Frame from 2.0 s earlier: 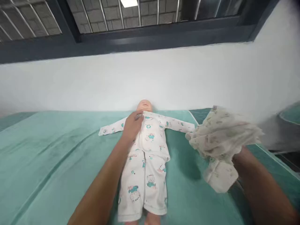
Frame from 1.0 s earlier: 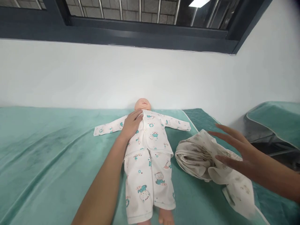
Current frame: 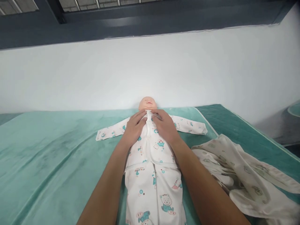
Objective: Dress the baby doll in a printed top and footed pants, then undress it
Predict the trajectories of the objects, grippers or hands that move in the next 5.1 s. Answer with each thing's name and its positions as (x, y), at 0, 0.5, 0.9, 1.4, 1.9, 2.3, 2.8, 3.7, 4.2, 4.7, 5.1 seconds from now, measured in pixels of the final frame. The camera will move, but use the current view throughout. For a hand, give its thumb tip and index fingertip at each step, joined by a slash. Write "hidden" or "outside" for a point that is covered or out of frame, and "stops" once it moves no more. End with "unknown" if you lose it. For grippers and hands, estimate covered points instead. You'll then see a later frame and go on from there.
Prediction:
left hand: (146, 117)/(149, 111) (146, 117)/(150, 111) (144, 119)/(151, 112) (144, 121)/(152, 115) (146, 120)/(150, 121) (148, 124)/(149, 125) (148, 126)/(151, 123) (150, 123)/(155, 121) (151, 123)/(154, 122) (150, 122)/(151, 124) (150, 123)/(149, 127)
right hand: (154, 116)/(150, 113) (153, 116)/(148, 115) (154, 119)/(149, 113) (153, 120)/(148, 112) (157, 117)/(152, 112) (158, 124)/(151, 125) (159, 132)/(153, 126) (158, 132)/(152, 125) (157, 133)/(148, 126) stops

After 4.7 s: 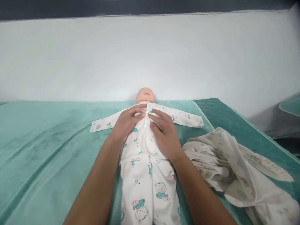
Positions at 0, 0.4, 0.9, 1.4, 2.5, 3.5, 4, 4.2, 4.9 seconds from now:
left hand: (147, 113)/(147, 115) (147, 114)/(145, 119) (145, 114)/(145, 118) (145, 117)/(144, 119) (143, 111)/(145, 119) (148, 116)/(147, 124) (147, 131)/(146, 129) (146, 131)/(145, 130) (146, 130)/(144, 131)
right hand: (154, 124)/(146, 116) (154, 124)/(146, 116) (153, 124)/(146, 116) (151, 125)/(148, 116) (152, 125)/(145, 118) (151, 124)/(151, 122) (150, 124)/(149, 132) (151, 126)/(148, 134) (148, 128)/(148, 132)

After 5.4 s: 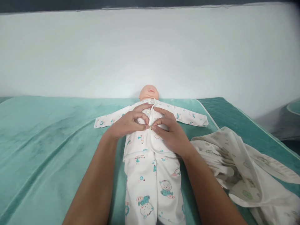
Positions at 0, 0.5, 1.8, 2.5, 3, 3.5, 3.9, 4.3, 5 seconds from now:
white printed baby top: (150, 131) (151, 131) (154, 132) (152, 129) (152, 129) (175, 122) (179, 128) (178, 137) (122, 141)
left hand: (150, 127)/(149, 128) (154, 125)/(157, 123) (168, 116)/(169, 125) (150, 106)/(151, 112) (149, 109)/(145, 114) (119, 110)/(120, 107) (131, 109)/(131, 105) (127, 110)/(130, 106) (129, 109)/(130, 105)
right hand: (152, 127)/(152, 130) (160, 119)/(159, 124) (169, 113)/(172, 125) (166, 115)/(161, 111) (163, 115)/(162, 108) (179, 115)/(184, 110) (191, 125)/(196, 121) (163, 108)/(158, 102) (148, 104)/(142, 102)

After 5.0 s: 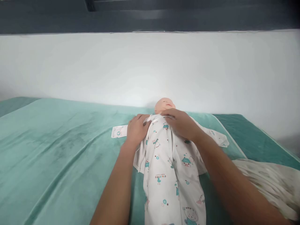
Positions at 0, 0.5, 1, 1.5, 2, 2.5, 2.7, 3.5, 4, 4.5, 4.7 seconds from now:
baby doll: (170, 159) (170, 160) (171, 160) (184, 161) (177, 160) (169, 157) (168, 156) (167, 154) (165, 154) (159, 151) (160, 152)
white printed baby top: (141, 153) (142, 144) (141, 147) (147, 144) (145, 147) (139, 149) (139, 149) (197, 149) (197, 149) (193, 146) (195, 147)
left hand: (148, 121)/(149, 116) (135, 123)/(137, 119) (136, 122)/(136, 118) (133, 123)/(137, 118) (140, 126)/(143, 120) (133, 127)/(135, 120) (143, 126)/(147, 115) (192, 131)/(192, 128) (191, 131)/(191, 130) (179, 119)/(183, 117) (182, 122)/(186, 120)
right hand: (169, 118)/(162, 115) (154, 126)/(153, 119) (145, 128)/(144, 126) (160, 118)/(162, 119) (149, 123)/(147, 122) (190, 126)/(187, 119) (193, 130)/(189, 121) (201, 128)/(195, 122) (202, 128)/(196, 123) (206, 129)/(202, 124) (207, 126)/(208, 121)

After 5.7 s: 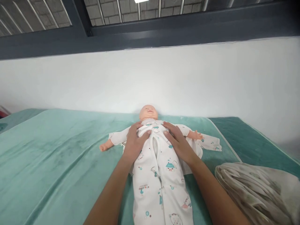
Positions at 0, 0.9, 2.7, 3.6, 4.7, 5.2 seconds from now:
white printed baby pants: (160, 175) (165, 204) outside hidden hidden hidden
left hand: (149, 131)/(144, 126) (152, 136)/(150, 134) outside outside unknown

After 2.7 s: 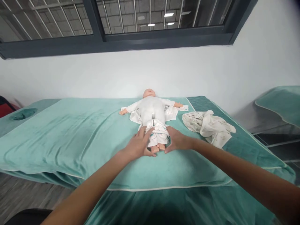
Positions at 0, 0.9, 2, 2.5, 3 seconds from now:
white printed baby pants: (156, 134) (163, 155) (138, 121) (134, 119) (120, 114)
left hand: (154, 157)/(152, 128) (149, 149)/(152, 139) (130, 99)/(127, 96) (120, 82)/(115, 87) (130, 83)/(121, 69)
right hand: (164, 152)/(162, 131) (166, 156)/(170, 155) (144, 94)/(157, 94) (156, 91)/(170, 94) (118, 82)/(123, 81)

